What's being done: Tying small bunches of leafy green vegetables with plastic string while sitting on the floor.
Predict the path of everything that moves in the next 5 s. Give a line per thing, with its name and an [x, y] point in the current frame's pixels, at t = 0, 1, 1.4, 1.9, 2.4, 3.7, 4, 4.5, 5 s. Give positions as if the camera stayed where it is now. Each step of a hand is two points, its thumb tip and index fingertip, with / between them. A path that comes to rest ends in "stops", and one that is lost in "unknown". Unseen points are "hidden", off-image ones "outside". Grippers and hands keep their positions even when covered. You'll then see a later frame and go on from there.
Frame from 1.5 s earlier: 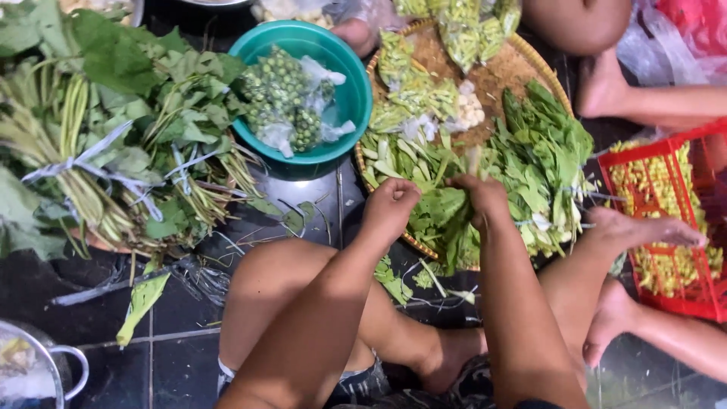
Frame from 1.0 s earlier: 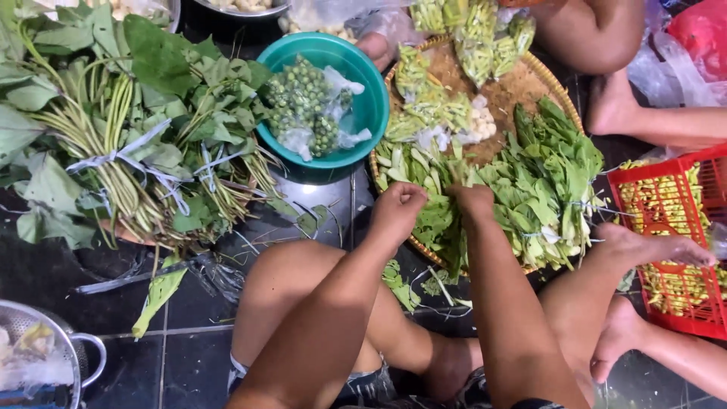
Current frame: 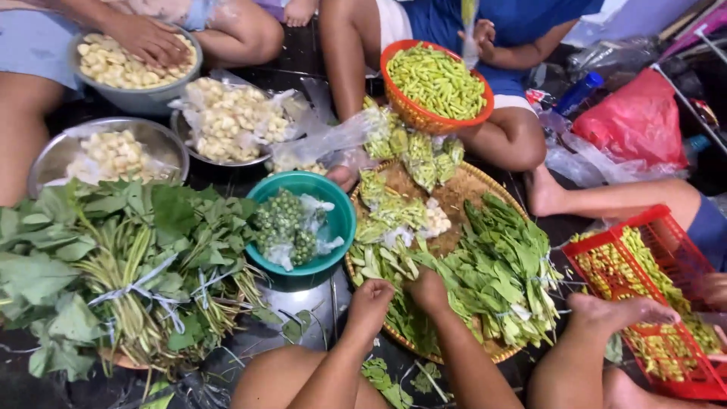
bunch of leafy mustard greens: [426, 312] [453, 299] [415, 292] [539, 292] [459, 328] [479, 341] [479, 327] [535, 391] outside
left hand: [390, 291]/[393, 289] [394, 295]/[387, 288] [373, 282]/[373, 278] [371, 285]/[375, 280] [375, 286]/[373, 285] [375, 286]/[374, 284] [369, 280]/[361, 279] [394, 386]/[380, 373] [387, 369]/[382, 370]
right hand: [406, 287]/[416, 281] [446, 302]/[453, 287] [396, 318]/[396, 300] [556, 269]/[571, 262] [485, 291]/[485, 297] [461, 313]/[464, 313] [482, 311]/[493, 311] [550, 369]/[568, 344] [488, 393]/[487, 374]

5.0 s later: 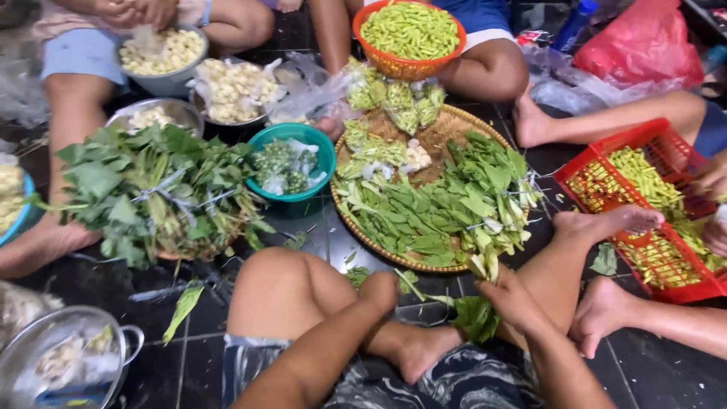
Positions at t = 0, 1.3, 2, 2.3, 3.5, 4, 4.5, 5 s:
bunch of leafy mustard greens: [480, 304] [234, 345] [241, 340] [244, 343] [240, 339] [251, 343] [247, 349] [246, 341]
pale blue plastic string: [407, 284] [270, 353] [273, 348] [261, 345] [263, 330] [241, 345] [241, 357] [236, 355]
left hand: [397, 291]/[394, 294] [250, 353]/[246, 347] [264, 354]/[262, 348] [263, 349]/[259, 344] [273, 352]/[268, 343] [251, 345]/[256, 340] [252, 360]/[254, 359] [256, 356]/[258, 350]
right hand: [477, 288]/[477, 276] [261, 384]/[236, 380] [284, 345]/[288, 335] [265, 355]/[262, 337] [254, 350]/[247, 335] [266, 372]/[267, 367] [263, 372]/[266, 367] [263, 361]/[267, 354]

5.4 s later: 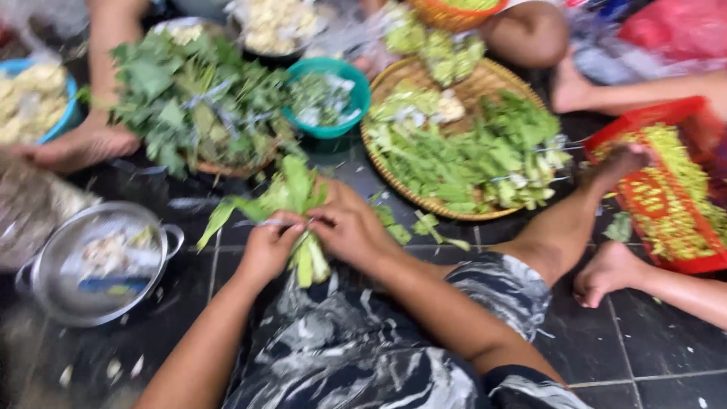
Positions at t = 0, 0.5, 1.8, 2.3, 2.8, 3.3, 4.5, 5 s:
bunch of leafy mustard greens: [293, 214] [298, 214] [295, 205] [296, 214] [301, 209] [302, 210] [345, 213] [548, 85]
pale blue plastic string: [290, 223] [290, 237] [302, 221] [310, 229] [310, 227] [314, 227] [361, 233] [468, 190]
left hand: [303, 229]/[304, 224] [283, 236]/[283, 237] [297, 226]/[294, 230] [300, 237]/[302, 234] [296, 231]/[298, 229] [302, 231]/[302, 227] [356, 228]/[345, 205] [422, 229]/[425, 222]
right hand: [316, 227]/[311, 213] [317, 226]/[316, 227] [288, 236]/[301, 241] [297, 236]/[298, 223] [301, 232]/[304, 229] [308, 235]/[309, 230] [363, 231]/[365, 221] [558, 100]/[574, 78]

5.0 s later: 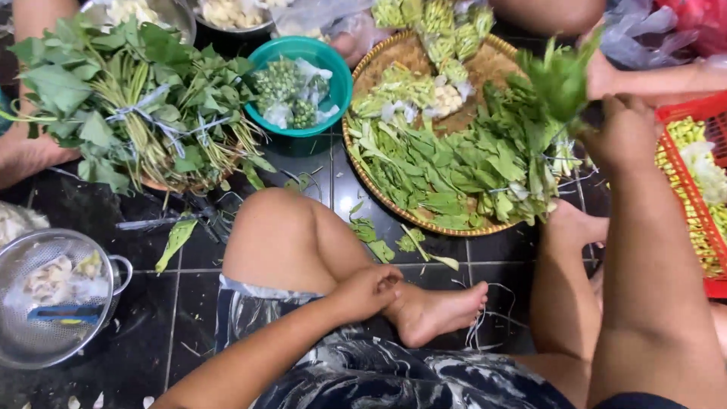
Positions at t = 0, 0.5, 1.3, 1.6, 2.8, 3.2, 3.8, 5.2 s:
bunch of leafy mustard greens: [565, 91] [533, 141] stops
bunch of leafy mustard greens: hidden [428, 154] [423, 144] [432, 144] [448, 179] [452, 176] [470, 180] [478, 269]
pale blue plastic string: [457, 215] [575, 170] [575, 170] [575, 170] [575, 170] [575, 170] hidden hidden
left hand: [393, 293]/[399, 279] [404, 178]/[404, 177] [415, 172]/[399, 167] [413, 169]/[401, 161] [420, 152]/[422, 148] [407, 146]/[420, 148] [415, 168]/[415, 181] [444, 206]/[438, 201]
right hand: [575, 130]/[600, 104] [422, 133]/[442, 124] [413, 133]/[426, 126] [427, 145]/[435, 138] [452, 177]/[457, 177] [462, 162]/[467, 156] [475, 166]/[484, 161] [458, 243]/[471, 252]

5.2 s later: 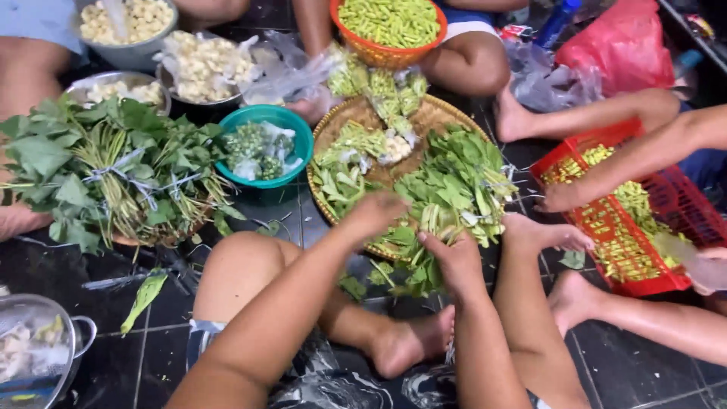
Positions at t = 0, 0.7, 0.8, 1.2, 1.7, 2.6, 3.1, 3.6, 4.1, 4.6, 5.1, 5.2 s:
bunch of leafy mustard greens: [432, 250] [430, 244] [430, 243] [410, 244] [403, 246] [560, 247] [559, 251] [566, 264] [459, 182] [196, 252] [210, 284] [205, 290]
pale blue plastic string: hidden hidden hidden hidden hidden hidden hidden [412, 280] [265, 222] [209, 296] [186, 341] [198, 327]
left hand: [403, 206]/[399, 204] [342, 189]/[339, 186] [328, 189]/[327, 185] [404, 243]/[401, 229] [394, 237]/[393, 226] [420, 275]/[425, 242] [446, 288]/[446, 285] [413, 258]/[413, 256] [277, 246]/[271, 245] [220, 306]/[216, 303] [215, 322]/[209, 316] [210, 319]/[207, 313]
right hand: [417, 234]/[429, 241] [432, 217]/[434, 214] [434, 215]/[438, 211] [414, 223]/[424, 216] [388, 242]/[395, 229] [578, 228]/[581, 228] [595, 237]/[598, 240] [589, 250]/[582, 249] [449, 173]/[472, 160] [214, 306]/[200, 319] [215, 339]/[211, 340] [213, 339]/[207, 336]

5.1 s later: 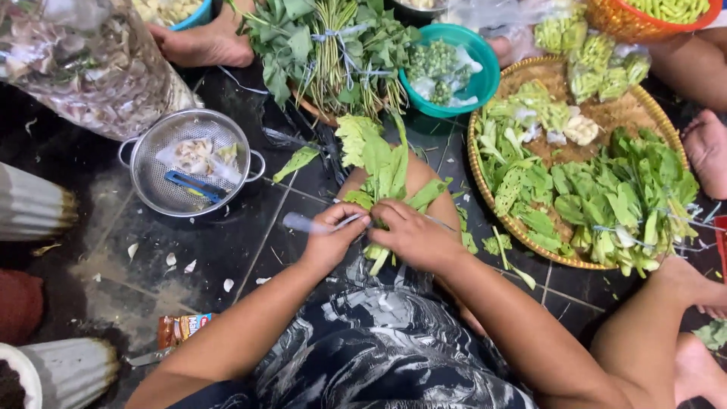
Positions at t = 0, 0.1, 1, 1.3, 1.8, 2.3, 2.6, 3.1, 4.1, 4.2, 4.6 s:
pale blue plastic string: [346, 222] [364, 216] [402, 201] [403, 200] [401, 220] [405, 208] [399, 208] [400, 209] [406, 220] [403, 216] [397, 212]
left hand: [367, 221]/[365, 214] [369, 216]/[371, 210] [395, 217]/[393, 214] [396, 216]/[395, 213] [399, 224]/[399, 222] [392, 218]/[391, 217] [390, 220]/[390, 218] [391, 221]/[391, 219] [406, 228]/[409, 219] [405, 227]/[402, 225] [392, 215]/[395, 213]
right hand: [376, 232]/[370, 231] [378, 230]/[372, 226] [414, 238]/[408, 229] [418, 213]/[427, 204] [407, 206]/[410, 195] [381, 264]/[399, 259] [405, 243]/[408, 243] [392, 239]/[393, 233] [406, 223]/[406, 218] [401, 216]/[402, 210] [414, 221]/[430, 225]

